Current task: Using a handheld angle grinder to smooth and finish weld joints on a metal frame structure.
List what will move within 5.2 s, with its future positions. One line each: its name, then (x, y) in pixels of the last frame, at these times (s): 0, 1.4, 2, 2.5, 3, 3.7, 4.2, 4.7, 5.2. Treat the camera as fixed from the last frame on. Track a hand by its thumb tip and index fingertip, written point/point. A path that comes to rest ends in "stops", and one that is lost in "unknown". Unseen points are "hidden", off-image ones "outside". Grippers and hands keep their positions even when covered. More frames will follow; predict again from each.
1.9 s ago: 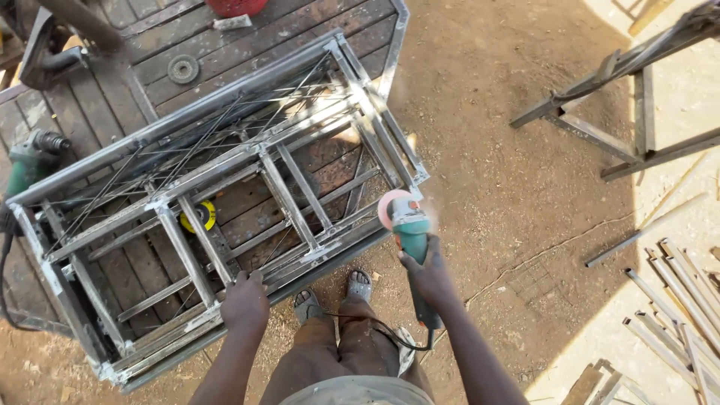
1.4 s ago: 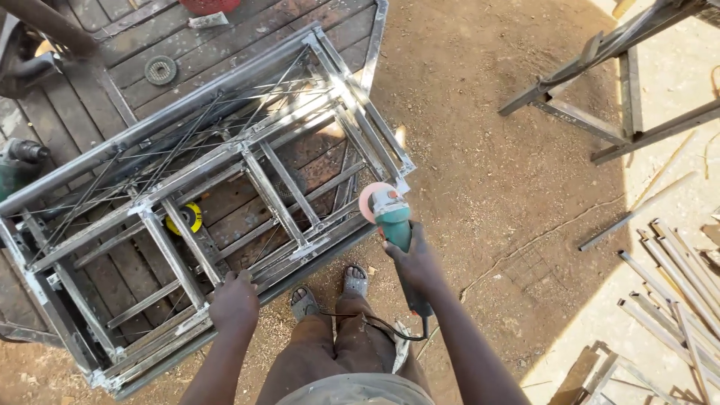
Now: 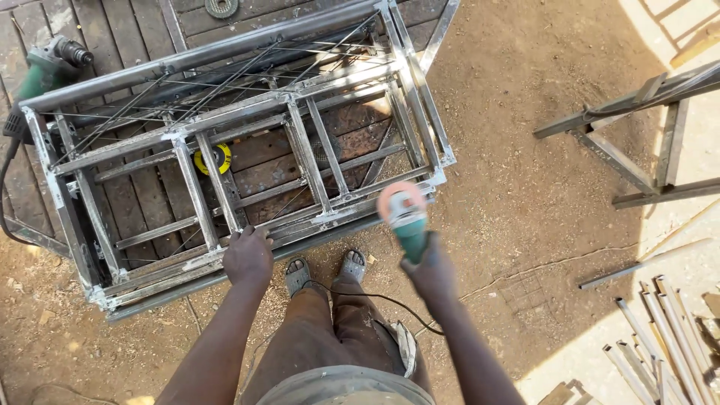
green angle grinder with pink disc: (409, 225) (244, 283) (305, 275) (131, 319) (75, 335) (102, 332) (271, 278) (278, 268) (453, 209)
left hand: (269, 243)/(266, 237) (224, 338)/(262, 328) (267, 338)/(284, 330) (133, 344)/(179, 335) (43, 369)/(112, 351) (107, 361)/(156, 360) (189, 342)/(198, 351) (189, 330)/(204, 335) (295, 285)/(298, 294)
right hand: (400, 261)/(419, 240) (248, 314)/(268, 294) (283, 297)/(317, 282) (130, 357)/(157, 315) (109, 361)/(131, 320) (105, 367)/(127, 329) (256, 303)/(284, 290) (272, 300)/(294, 276) (431, 230)/(461, 220)

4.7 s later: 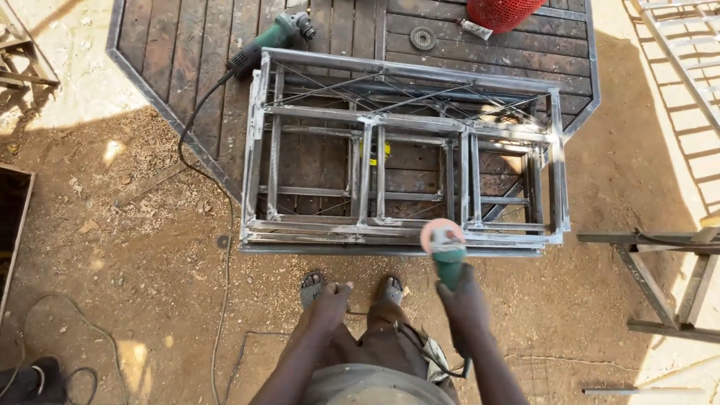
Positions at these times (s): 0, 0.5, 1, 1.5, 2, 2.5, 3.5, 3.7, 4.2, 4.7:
green angle grinder with pink disc: (448, 259) (585, 267) (568, 215) (523, 197) (501, 131) (499, 125) (500, 123) (502, 136) (503, 161) (496, 209)
left hand: (349, 283)/(349, 293) (424, 281)/(416, 290) (532, 336)/(503, 315) (438, 292)/(419, 289) (466, 261)/(446, 263) (471, 258)/(457, 261) (472, 250)/(459, 254) (474, 251)/(459, 256) (475, 261)/(462, 269) (468, 266)/(453, 268)
right hand: (437, 283)/(457, 271) (564, 277)/(586, 278) (564, 220)/(551, 219) (530, 226)/(535, 196) (511, 156)/(514, 130) (511, 151)/(512, 123) (515, 149)/(517, 123) (519, 161)/(512, 133) (523, 185)/(515, 157) (523, 221)/(503, 190)

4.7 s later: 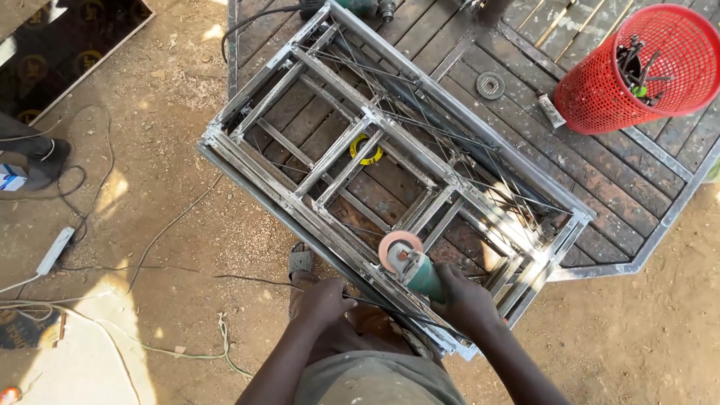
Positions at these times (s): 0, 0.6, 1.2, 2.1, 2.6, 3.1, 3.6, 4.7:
green angle grinder with pink disc: (417, 272) (429, 251) (394, 119) (379, 117) (378, 137) (329, 177) (313, 185) (312, 69)
welded metal frame: (398, 172) (398, 172) (397, 174) (375, 162) (367, 156) (367, 156) (367, 156) (363, 147)
left hand: (355, 304)/(342, 294) (345, 290)/(333, 289) (295, 213)/(289, 211) (276, 184)/(268, 185) (278, 203)/(264, 212) (267, 223)/(253, 227) (265, 225)/(251, 229) (264, 176)/(257, 183)
right hand: (431, 301)/(438, 260) (440, 288)/(453, 251) (393, 146)/(412, 124) (379, 143)/(396, 115) (375, 170)/(391, 139) (337, 213)/(343, 176) (326, 216)/(329, 179) (299, 89)/(326, 82)

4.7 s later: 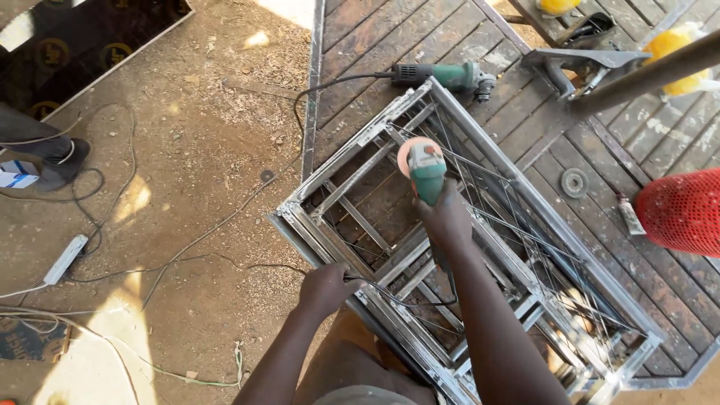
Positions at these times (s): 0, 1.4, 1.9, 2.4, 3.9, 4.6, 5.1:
green angle grinder with pink disc: (428, 180) (436, 97) (414, 112) (346, 177) (434, 193) (515, 281) (530, 303)
welded metal frame: (466, 264) (449, 250) (454, 249) (454, 257) (457, 254) (478, 258) (485, 262)
left hand: (360, 284)/(347, 285) (361, 263)/(344, 269) (357, 260)/(346, 267) (358, 259)/(346, 265) (359, 266)/(345, 268) (412, 321)/(397, 314) (421, 325)/(405, 322)
right hand: (413, 201)/(439, 193) (430, 126)/(452, 105) (408, 146)/(427, 121) (350, 211)/(360, 179) (423, 215)/(448, 202) (492, 298)/(518, 297) (508, 321)/(536, 320)

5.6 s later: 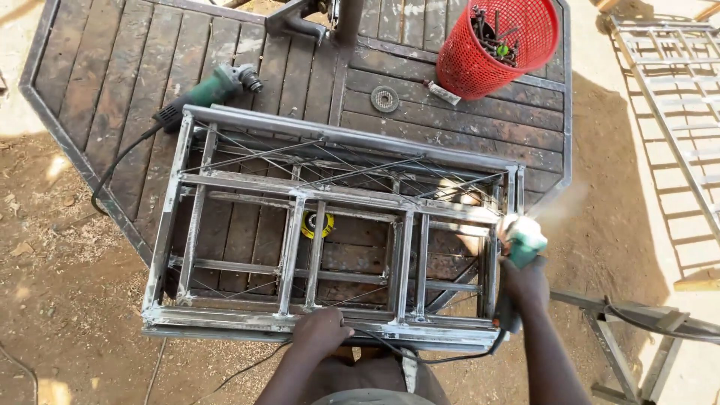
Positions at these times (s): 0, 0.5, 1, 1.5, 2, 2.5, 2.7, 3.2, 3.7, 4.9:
green angle grinder with pink disc: (522, 247) (467, 235) (527, 213) (525, 199) (536, 195) (532, 202) (532, 207) (546, 300) (551, 256) (531, 316)
welded metal frame: (343, 222) (351, 222) (353, 226) (351, 223) (353, 221) (354, 222) (356, 227) (363, 233) (364, 236) (358, 236)
left hand: (352, 332)/(338, 333) (360, 332)/(345, 339) (415, 345)/(398, 343) (429, 339)/(412, 341) (428, 334)/(411, 337) (435, 331)/(419, 335) (436, 333)/(420, 338) (457, 360)/(431, 362) (439, 359)/(414, 364) (421, 364)/(396, 360)
right hand: (499, 259)/(524, 262) (456, 259)/(476, 247) (535, 215)/(528, 208) (520, 216)/(524, 206) (522, 216)/(527, 212) (533, 215)/(528, 205) (526, 222)/(525, 213) (539, 319)/(551, 309) (538, 268)/(554, 266) (516, 328)/(534, 334)

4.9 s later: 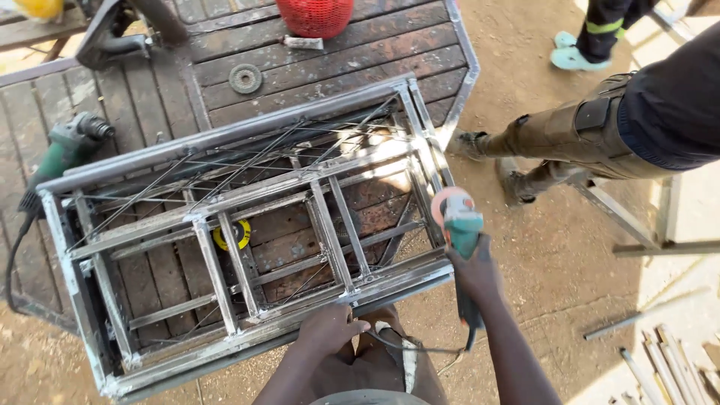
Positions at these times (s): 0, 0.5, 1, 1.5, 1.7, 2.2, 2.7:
green angle grinder with pink disc: (461, 228) (446, 153) (442, 154) (444, 152) (442, 152) (446, 153) (370, 178)
left hand: (369, 323)/(343, 329) (386, 309)/(365, 324) (388, 302)/(368, 317) (388, 301)/(370, 319) (391, 302)/(371, 319) (400, 305)/(380, 320) (391, 309)/(373, 320)
right hand: (448, 248)/(472, 244) (436, 175)/(458, 159) (435, 177)/(461, 146) (438, 175)/(459, 154) (439, 176)/(461, 148) (444, 178)/(462, 149) (370, 202)/(384, 175)

